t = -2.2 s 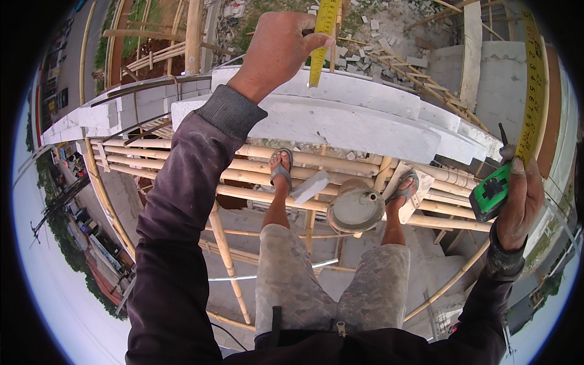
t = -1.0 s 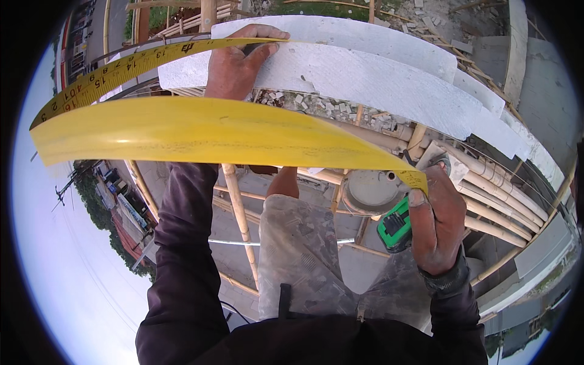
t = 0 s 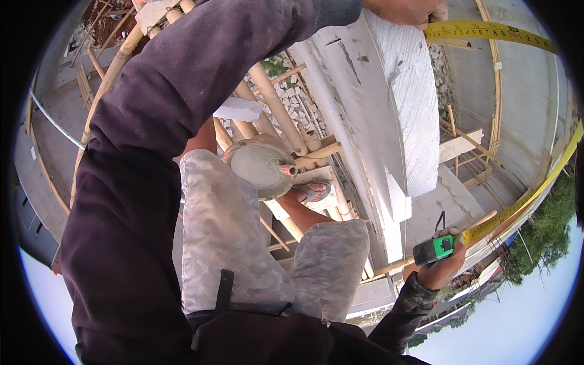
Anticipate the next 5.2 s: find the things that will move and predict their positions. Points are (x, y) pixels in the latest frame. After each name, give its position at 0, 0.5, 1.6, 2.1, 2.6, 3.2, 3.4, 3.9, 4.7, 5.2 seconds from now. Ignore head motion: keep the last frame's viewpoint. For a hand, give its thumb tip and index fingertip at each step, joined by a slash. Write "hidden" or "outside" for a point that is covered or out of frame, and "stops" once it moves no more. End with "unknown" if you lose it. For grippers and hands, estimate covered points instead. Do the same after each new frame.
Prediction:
green and black tape measure: (434, 250) (434, 245) (445, 237) (451, 245) (464, 248) (454, 253) (455, 242) (466, 194) (416, 155) (314, 126)
left hand: (423, 16)/(415, 12) (433, 21)/(425, 19) (448, 17)/(445, 15) (429, 43)/(435, 39) (439, 47)/(437, 45) (440, 53)/(441, 49) (454, 45)/(450, 40) outside unknown
right hand: (463, 239)/(449, 230) (461, 237)/(450, 229) (468, 231)/(458, 224) (466, 241)/(456, 235) (476, 247)/(466, 239) (472, 250)/(459, 242) (478, 240)/(463, 229) (478, 184)/(459, 170) (370, 144)/(393, 104) (333, 110)/(370, 85)

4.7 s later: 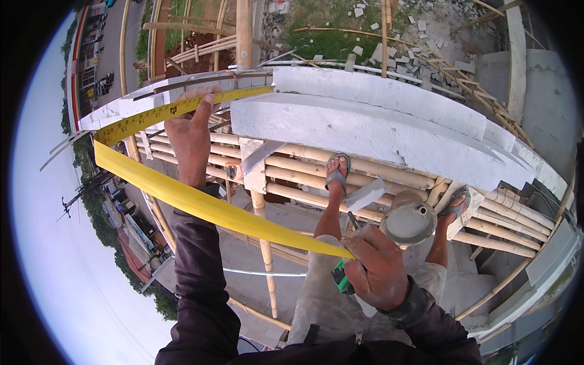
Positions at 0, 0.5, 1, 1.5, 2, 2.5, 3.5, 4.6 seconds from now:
green and black tape measure: (343, 276) (328, 271) (332, 265) (330, 263) (333, 263) (338, 261) (368, 273) (462, 297)
left hand: (211, 98)/(211, 90) (210, 99)/(209, 102) (209, 101)/(207, 100) (206, 101)/(204, 101) (206, 101)/(206, 100) (205, 99)/(206, 100) (220, 84)/(217, 80) (261, 52)/(253, 46)
right hand: (349, 264)/(345, 245) (334, 258)/(336, 242) (341, 249)/(342, 232) (335, 250)/(342, 233) (337, 250)/(342, 230) (351, 247)/(344, 227) (376, 256)/(376, 243) (485, 247)/(480, 231)

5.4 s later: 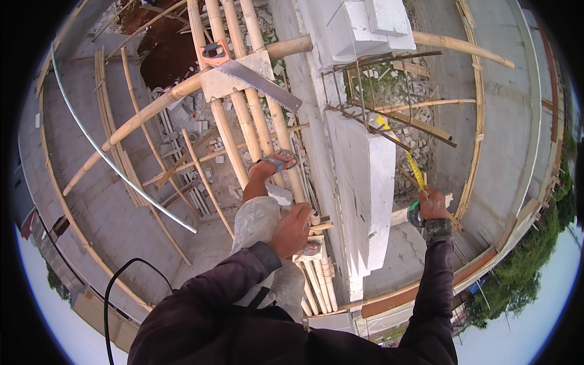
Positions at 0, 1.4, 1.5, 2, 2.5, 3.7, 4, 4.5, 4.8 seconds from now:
green and black tape measure: (415, 213) (387, 280) (389, 279) (379, 283) (367, 289) (356, 313) (322, 325) (253, 307) (251, 306)
left hand: (308, 224)/(312, 210) (176, 224)/(160, 218) (184, 227)/(167, 217) (173, 224)/(161, 221) (258, 219)/(255, 209) (365, 314)/(363, 295) (363, 243)/(359, 231) (387, 255)/(388, 251) (375, 257)/(379, 253)
right hand: (422, 191)/(425, 190) (391, 274)/(390, 274) (389, 276)/(390, 274) (393, 269)/(398, 265) (369, 280)/(373, 283) (352, 322)/(365, 295) (330, 327)/(333, 314) (263, 306)/(258, 303) (261, 307)/(259, 304)

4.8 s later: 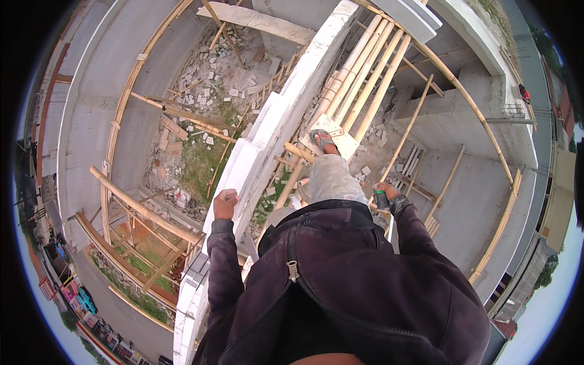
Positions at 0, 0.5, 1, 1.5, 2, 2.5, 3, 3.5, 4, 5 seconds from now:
green and black tape measure: (380, 197) (399, 173) (426, 151) (431, 147) (435, 88) (401, 31) (364, 13) (382, 97) (418, 89) (360, 137)
left hand: (237, 197)/(234, 190) (200, 149)/(200, 147) (230, 150)/(226, 146) (257, 105)/(253, 104) (277, 61)/(272, 62) (324, 64)/(322, 66) (359, 61)/(355, 60) (378, 87)/(370, 91) (421, 82)/(412, 90) (361, 131)/(357, 139)
right hand: (378, 185)/(375, 189) (392, 162)/(392, 166) (419, 141)/(417, 144) (426, 136)/(426, 141) (430, 83)/(428, 82) (399, 32)/(392, 31) (365, 19)/(352, 19) (370, 55)/(360, 57) (382, 42)/(379, 44) (335, 108)/(333, 108)

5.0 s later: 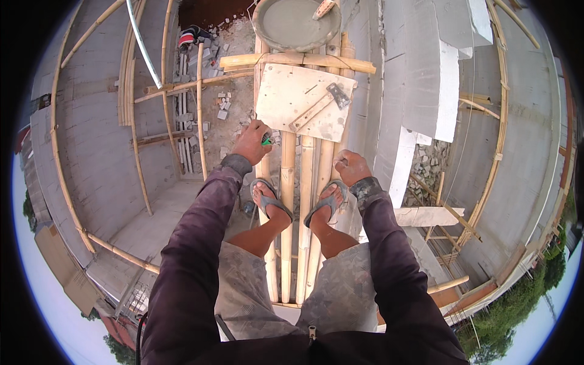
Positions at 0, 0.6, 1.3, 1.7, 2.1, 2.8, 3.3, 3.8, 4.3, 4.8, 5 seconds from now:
green and black tape measure: (266, 140) (285, 99) stops
white lightweight concrete block: (297, 324) (297, 324) (297, 324) (297, 324) (297, 324) (297, 324) (303, 315) (305, 316) (312, 317) (307, 317) (315, 310)
left hand: (269, 150)/(268, 133) (278, 134)/(280, 112) (205, 238)/(206, 215) (226, 136)/(233, 112) (233, 68)/(232, 57) (444, 57)/(444, 53) (442, 98)/(440, 83) (456, 162)/(458, 148) (435, 152)/(434, 138) (273, 171)/(268, 151) (312, 270)/(316, 260)
right hand: (337, 164)/(337, 163) (342, 154)/(343, 152) (359, 295)/(356, 293) (337, 302)/(333, 300) (311, 320)/(307, 319) (279, 326)/(275, 325) (285, 317)/(282, 324) (285, 313)/(283, 322) (286, 313)/(286, 320) (281, 325)/(293, 326) (290, 325)/(305, 323)

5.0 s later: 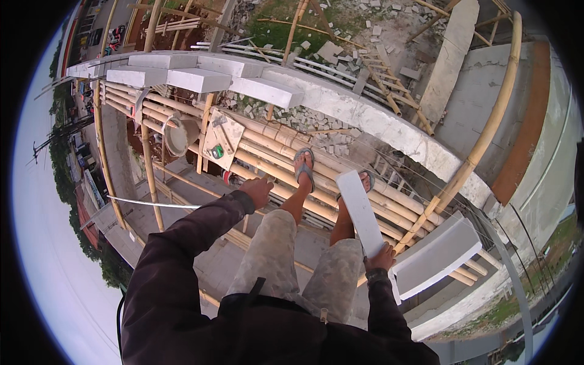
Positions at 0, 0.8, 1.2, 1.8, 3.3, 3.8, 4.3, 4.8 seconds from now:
white lightweight concrete block: (364, 224) (260, 164) (233, 190) (189, 216) (262, 177) (262, 172) (263, 175) (264, 180)
metal try square: (224, 130) (224, 130) (224, 130) (224, 130) (224, 130) (231, 138) (226, 151) (226, 151)
left hand: (267, 197)/(266, 189) (262, 152)/(246, 175) (232, 181)/(228, 201) (209, 211)/(196, 221) (261, 168)/(241, 160) stops
right hand: (367, 256)/(386, 245) (283, 175)/(283, 155) (256, 192)/(250, 178) (289, 191)/(283, 176) (195, 121)/(196, 118) (230, 121)/(228, 127) (208, 137)/(207, 131) (185, 120)/(186, 115)

